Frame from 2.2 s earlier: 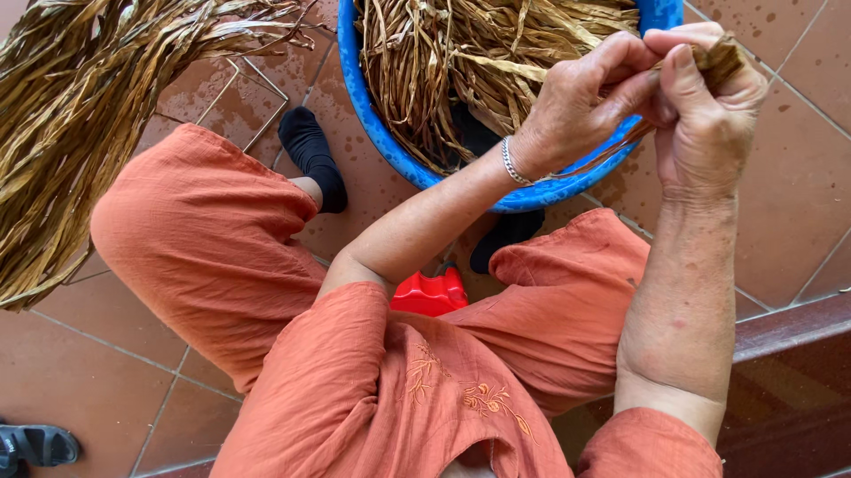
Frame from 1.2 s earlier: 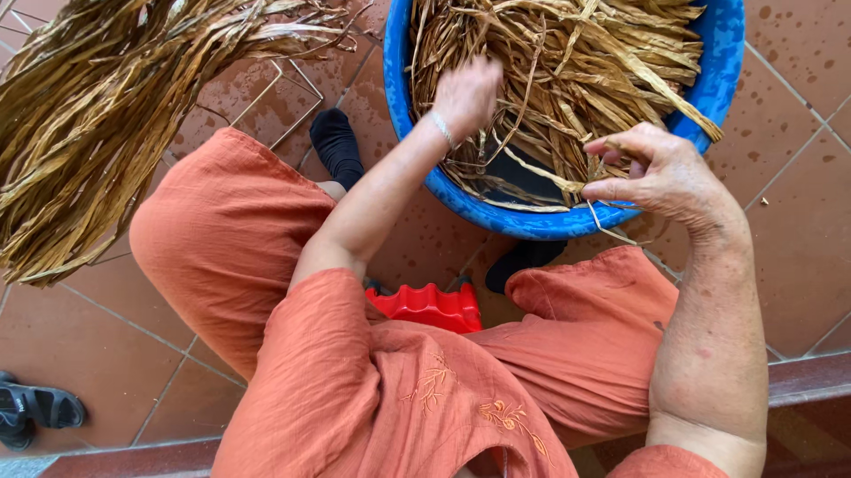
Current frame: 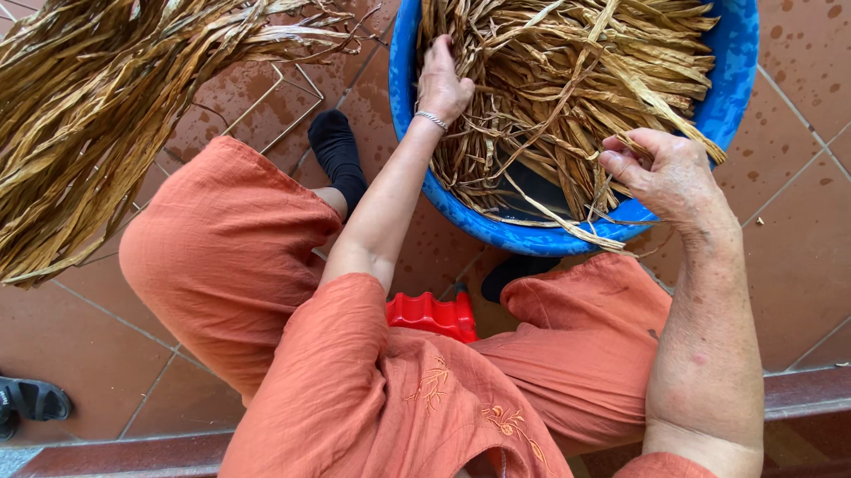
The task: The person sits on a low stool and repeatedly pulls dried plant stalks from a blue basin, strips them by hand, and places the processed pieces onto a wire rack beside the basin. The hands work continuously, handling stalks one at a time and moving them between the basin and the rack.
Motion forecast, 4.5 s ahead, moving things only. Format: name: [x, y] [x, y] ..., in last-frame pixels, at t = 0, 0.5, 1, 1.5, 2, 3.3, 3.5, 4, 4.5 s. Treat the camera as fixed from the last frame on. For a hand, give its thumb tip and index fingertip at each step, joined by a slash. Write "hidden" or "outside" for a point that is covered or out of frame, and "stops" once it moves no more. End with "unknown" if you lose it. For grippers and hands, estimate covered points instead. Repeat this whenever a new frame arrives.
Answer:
bundle of dried plant stalks: [625, 149] [583, 114] [595, 124] [593, 165] [587, 179] [504, 209] [491, 214] hidden hidden
tangled heap of dried plant stalks: [552, 93] [535, 83] [550, 109] [563, 123] [559, 124] [542, 118] [540, 121] [546, 116] [563, 118]
left hand: [465, 73]/[447, 22] [515, 162]/[538, 135] [532, 232]/[547, 210] [484, 159]/[493, 138] [493, 143]/[493, 133] [491, 160]/[462, 122] [465, 150]/[459, 119] [528, 215]/[524, 155] [503, 168]/[501, 151]
right hand: [605, 160]/[611, 147] [560, 114]/[571, 93] [564, 132]/[576, 120] [557, 173]/[574, 164] [556, 185]/[570, 176] [479, 236]/[479, 186] [471, 230]/[482, 192] [529, 161]/[531, 158] [557, 163]/[562, 146]

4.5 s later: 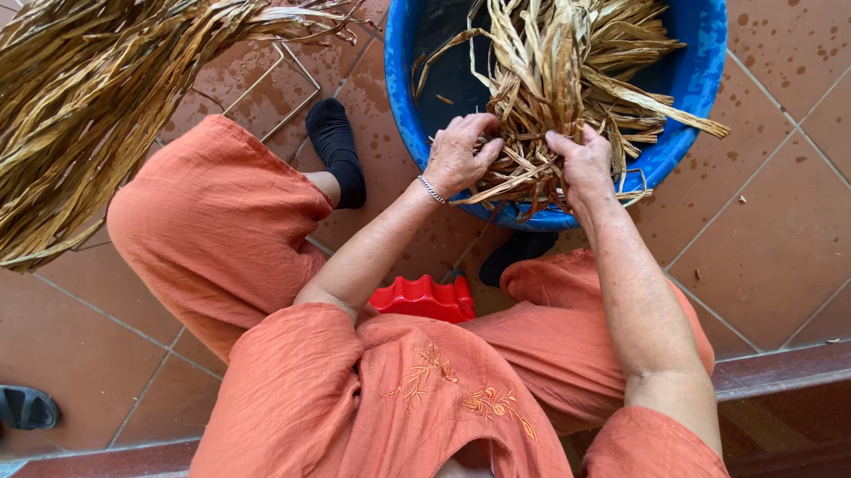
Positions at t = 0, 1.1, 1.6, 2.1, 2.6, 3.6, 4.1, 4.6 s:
bundle of dried plant stalks: hidden hidden hidden hidden [746, 116] [780, 200] [819, 207] [796, 176]
tangled heap of dried plant stalks: [552, 86] [549, 91] [543, 88] [538, 83] [535, 79] [547, 72] [539, 66] [539, 66]
left hand: [496, 141]/[494, 124] [483, 112]/[485, 100] [488, 76]/[480, 111] unknown
right hand: [548, 135]/[551, 119] [541, 133]/[547, 115] [546, 117]/[552, 102] [514, 125]/[530, 101] [737, 70]/[726, 74] outside/[843, 176] outside [845, 132]/[819, 127]

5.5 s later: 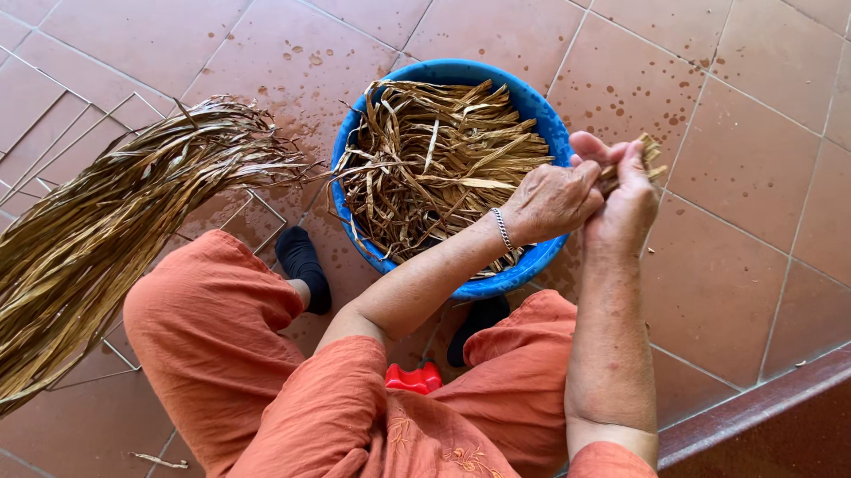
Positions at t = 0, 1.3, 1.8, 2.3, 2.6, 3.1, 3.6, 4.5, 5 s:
bundle of dried plant stalks: [618, 173] [634, 264] [652, 267] [655, 249] [657, 234] [608, 171] [647, 210] [636, 243] [642, 251]
left hand: [596, 190]/[584, 183] [422, 255]/[420, 252] [404, 237]/[406, 239] [504, 257]/[506, 252] [506, 224]/[506, 226] [588, 172]/[589, 174] [613, 227]/[607, 221] [464, 257]/[462, 254] [420, 229]/[429, 225]

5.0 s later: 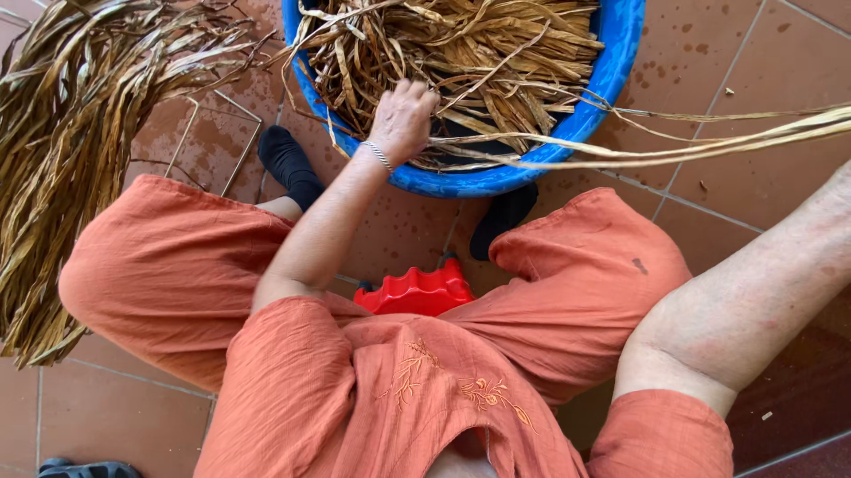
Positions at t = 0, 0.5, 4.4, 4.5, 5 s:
bundle of dried plant stalks: [727, 118] [730, 123] [742, 81] [748, 88] [660, 43]
left hand: [419, 113]/[431, 106] [467, 139]/[467, 137] [506, 167]/[503, 153] [497, 157]/[495, 150] [529, 41]/[547, 22]

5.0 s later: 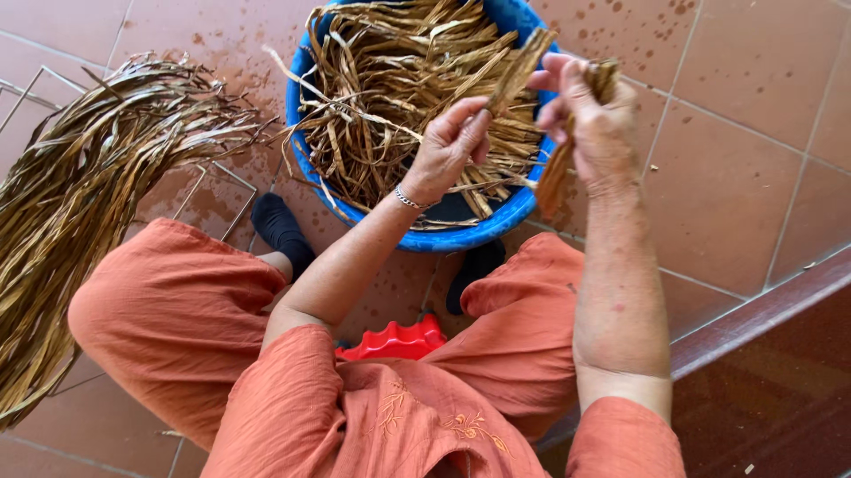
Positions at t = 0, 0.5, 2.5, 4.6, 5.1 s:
bundle of dried plant stalks: [574, 119] [558, 109] [650, 189] hidden [658, 146]
left hand: [483, 121]/[496, 108] [547, 85]/[543, 77] [473, 202]/[475, 198] [396, 190]/[406, 174] [491, 205]/[492, 203]
right hand: [574, 63]/[552, 66] [566, 52]/[538, 53] [760, 128]/[759, 165] unknown

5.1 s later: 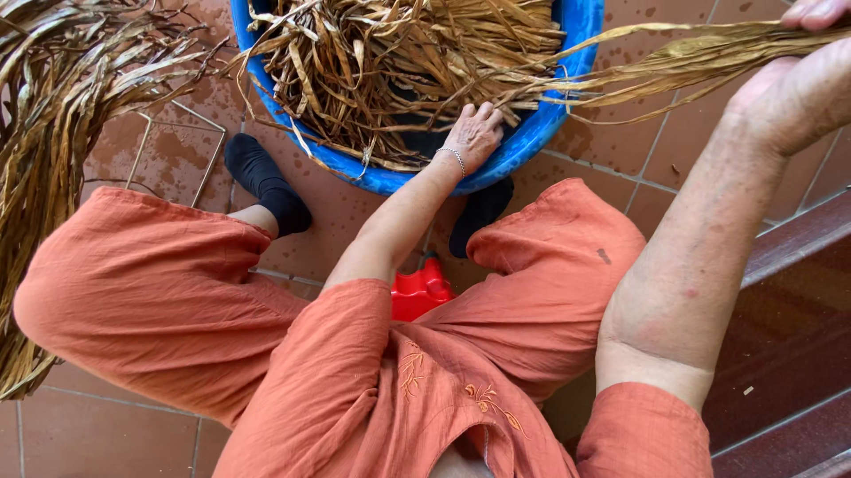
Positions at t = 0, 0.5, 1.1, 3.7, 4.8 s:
bundle of dried plant stalks: [711, 56] [672, 57] [661, 10] [732, 49] [635, 11]
left hand: [496, 137]/[497, 133] [509, 52]/[517, 38] outside [469, 149]/[491, 127] [602, 5]/[607, 9]
right hand: outside/[831, 23] outside outside outside outside

